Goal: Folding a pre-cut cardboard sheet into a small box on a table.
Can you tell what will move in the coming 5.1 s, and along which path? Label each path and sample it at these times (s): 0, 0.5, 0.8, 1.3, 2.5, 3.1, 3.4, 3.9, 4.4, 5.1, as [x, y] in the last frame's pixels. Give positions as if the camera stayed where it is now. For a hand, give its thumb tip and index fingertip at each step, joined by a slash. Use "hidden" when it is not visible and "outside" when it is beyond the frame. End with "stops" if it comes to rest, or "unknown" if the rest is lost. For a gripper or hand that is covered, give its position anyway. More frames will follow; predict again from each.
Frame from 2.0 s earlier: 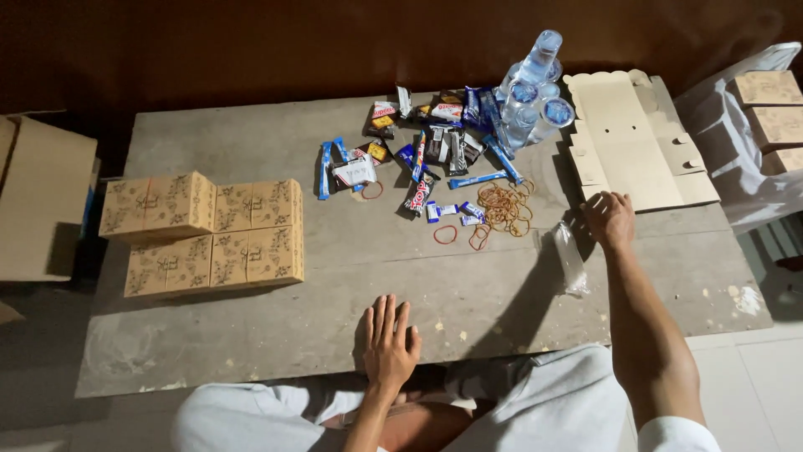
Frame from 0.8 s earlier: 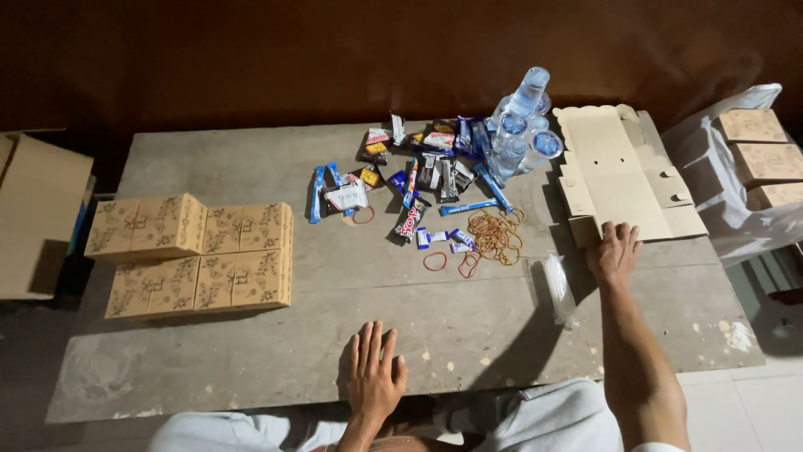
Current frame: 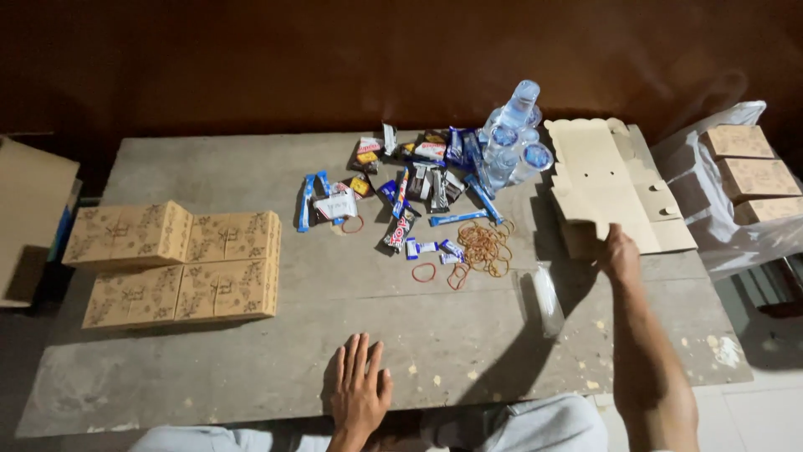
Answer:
pre-cut cardboard box sheet: [611, 186] [606, 181] [604, 182] [612, 184] [609, 183] [610, 183] [611, 183] [622, 172] [662, 150] [553, 212]
right hand: [607, 243]/[610, 239] [621, 243]/[615, 230] [632, 241]/[636, 231] [583, 226]/[610, 211] [567, 215]/[572, 217] [576, 223]/[581, 223] [572, 218]/[572, 222] [648, 203]/[642, 198] [706, 188]/[691, 183] [586, 245]/[589, 262]

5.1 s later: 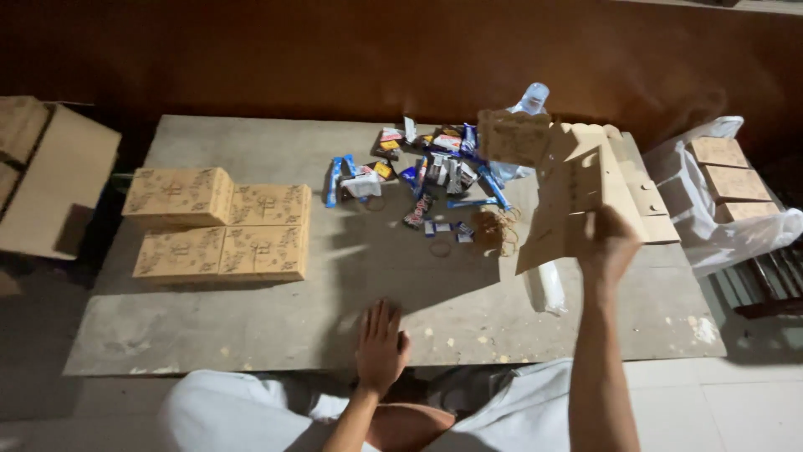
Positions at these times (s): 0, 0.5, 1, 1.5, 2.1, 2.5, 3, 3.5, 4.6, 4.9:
pre-cut cardboard box sheet: [567, 191] [407, 248] [388, 259] [394, 264] [394, 273] [395, 271] [396, 276] [397, 283] [396, 277] [395, 272]
left hand: [402, 330]/[399, 309] [362, 303]/[379, 285] [352, 307]/[339, 296] [342, 320]/[329, 298] [379, 341]/[376, 312] [392, 358]/[377, 316] [381, 373]/[376, 328] [376, 371]/[373, 336] [349, 338]/[359, 333] [344, 327]/[350, 319]
right hand: [594, 220]/[597, 234] [390, 295]/[398, 279] [402, 335]/[404, 306] [423, 347]/[432, 315] [422, 334]/[433, 305] [422, 339]/[437, 304] [424, 366]/[426, 320] [431, 369]/[426, 331] [460, 344]/[441, 332] [457, 328]/[449, 322]

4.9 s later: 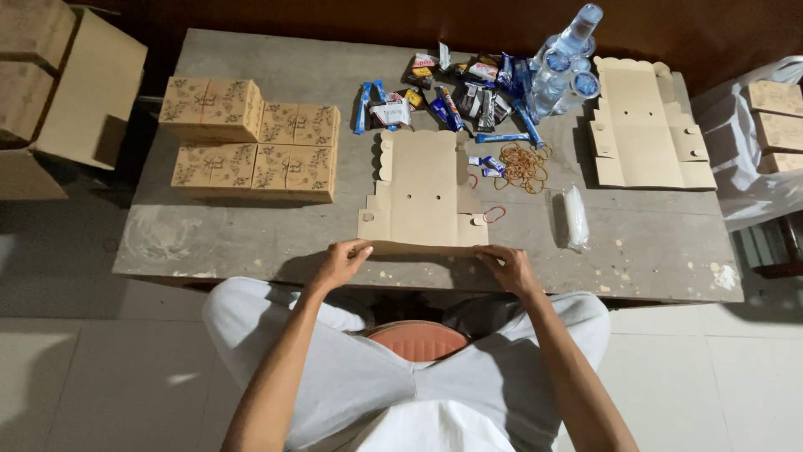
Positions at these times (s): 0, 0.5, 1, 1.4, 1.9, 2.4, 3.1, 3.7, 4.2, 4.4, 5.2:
left hand: [371, 248]/[377, 242] [367, 243]/[364, 245] [362, 242]/[356, 236] [362, 243]/[354, 232] [361, 246]/[361, 242] [395, 255]/[384, 246] [426, 257]/[379, 239] [391, 259]/[349, 244] [402, 244]/[383, 230] [417, 258]/[416, 255] [413, 294]/[422, 263]
right hand: [481, 253]/[473, 247] [479, 249]/[482, 245] [480, 246]/[492, 238] [480, 245]/[494, 233] [477, 247]/[468, 243] [456, 255]/[465, 243] [438, 254]/[463, 244] [440, 255]/[465, 243] [441, 257]/[465, 243] [441, 259]/[465, 243] [432, 281]/[428, 269]

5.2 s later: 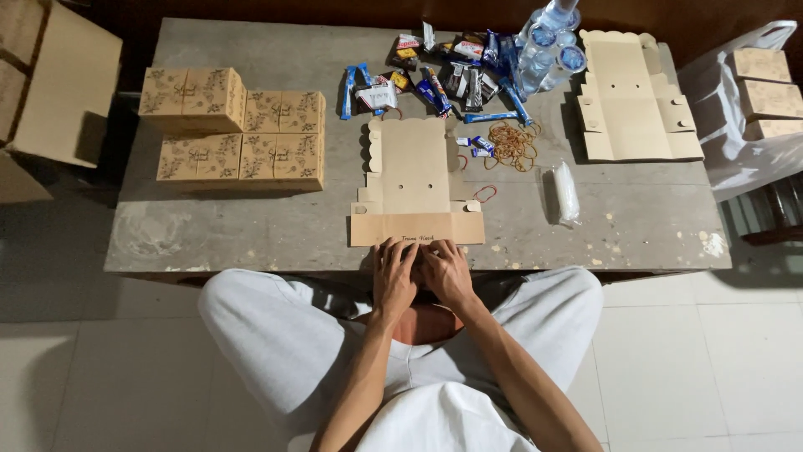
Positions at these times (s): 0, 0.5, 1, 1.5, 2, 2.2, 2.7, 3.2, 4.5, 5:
pre-cut cardboard box sheet: [415, 186] [415, 186] [414, 187] [415, 186] [415, 186] [415, 187] [414, 187] [414, 186] [416, 210] [412, 214]
left hand: [408, 278]/[415, 247] [407, 275]/[416, 246] [416, 265]/[417, 248] [416, 264]/[416, 248] [417, 264]/[417, 247] [416, 264]/[417, 247] [415, 266]/[421, 247] [391, 261]/[398, 250] [392, 284]/[392, 240] [390, 275]/[383, 252]
right hand: [426, 264]/[421, 252] [426, 260]/[425, 250] [443, 253]/[442, 249] [467, 251]/[468, 246] [485, 251]/[488, 246] [485, 246]/[491, 240] [433, 266]/[423, 237] [429, 261]/[424, 238] [429, 287]/[431, 260] [439, 289]/[437, 238]

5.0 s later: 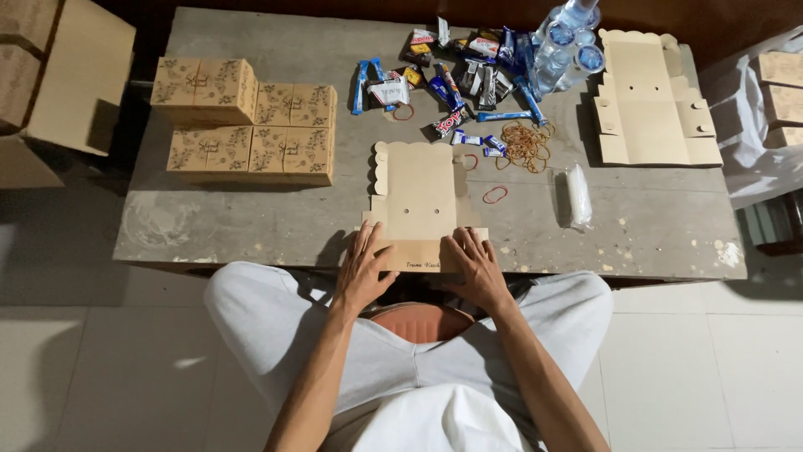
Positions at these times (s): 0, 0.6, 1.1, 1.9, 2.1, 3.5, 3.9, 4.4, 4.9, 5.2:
pre-cut cardboard box sheet: [420, 212] [418, 213] [418, 213] [419, 196] stops
left hand: [396, 274]/[390, 250] [392, 268]/[392, 248] [366, 273]/[379, 246] [364, 235]/[374, 224] [363, 226]/[363, 222] [372, 223]/[372, 212] [420, 243]/[426, 235] [424, 247]/[433, 235] stops
right hand: [445, 289]/[445, 237] [448, 279]/[451, 235] [461, 268]/[447, 235] [478, 236]/[472, 229] [482, 231]/[477, 227] [477, 222]/[487, 209] [478, 222]/[487, 210] [478, 218]/[488, 210] [442, 240]/[440, 231] [442, 243]/[438, 233]

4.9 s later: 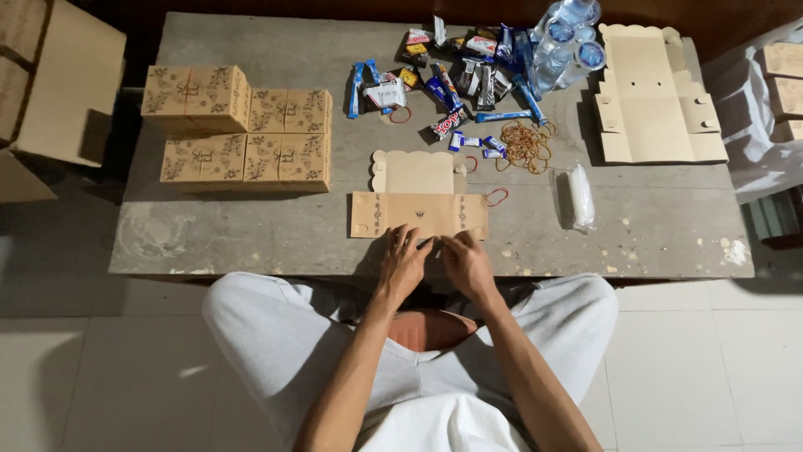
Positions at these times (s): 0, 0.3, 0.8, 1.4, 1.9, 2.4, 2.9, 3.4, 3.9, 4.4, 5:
left hand: [421, 252]/[430, 244] [423, 255]/[433, 240] [423, 255]/[433, 240] [422, 256]/[433, 242] [427, 259]/[437, 241] [433, 264]/[443, 244] [407, 263]/[415, 243] [383, 265]/[391, 244] [372, 264]/[376, 244] [354, 262]/[352, 242] [410, 246]/[405, 235]
right hand: [442, 246]/[440, 237] [442, 250]/[438, 239] [459, 249]/[456, 242] [494, 246]/[492, 241] [458, 252]/[451, 242] [456, 259]/[450, 242] [454, 252]/[449, 242] [455, 253]/[450, 241] [454, 252]/[451, 243] [454, 253]/[451, 242] [444, 239]/[449, 237]

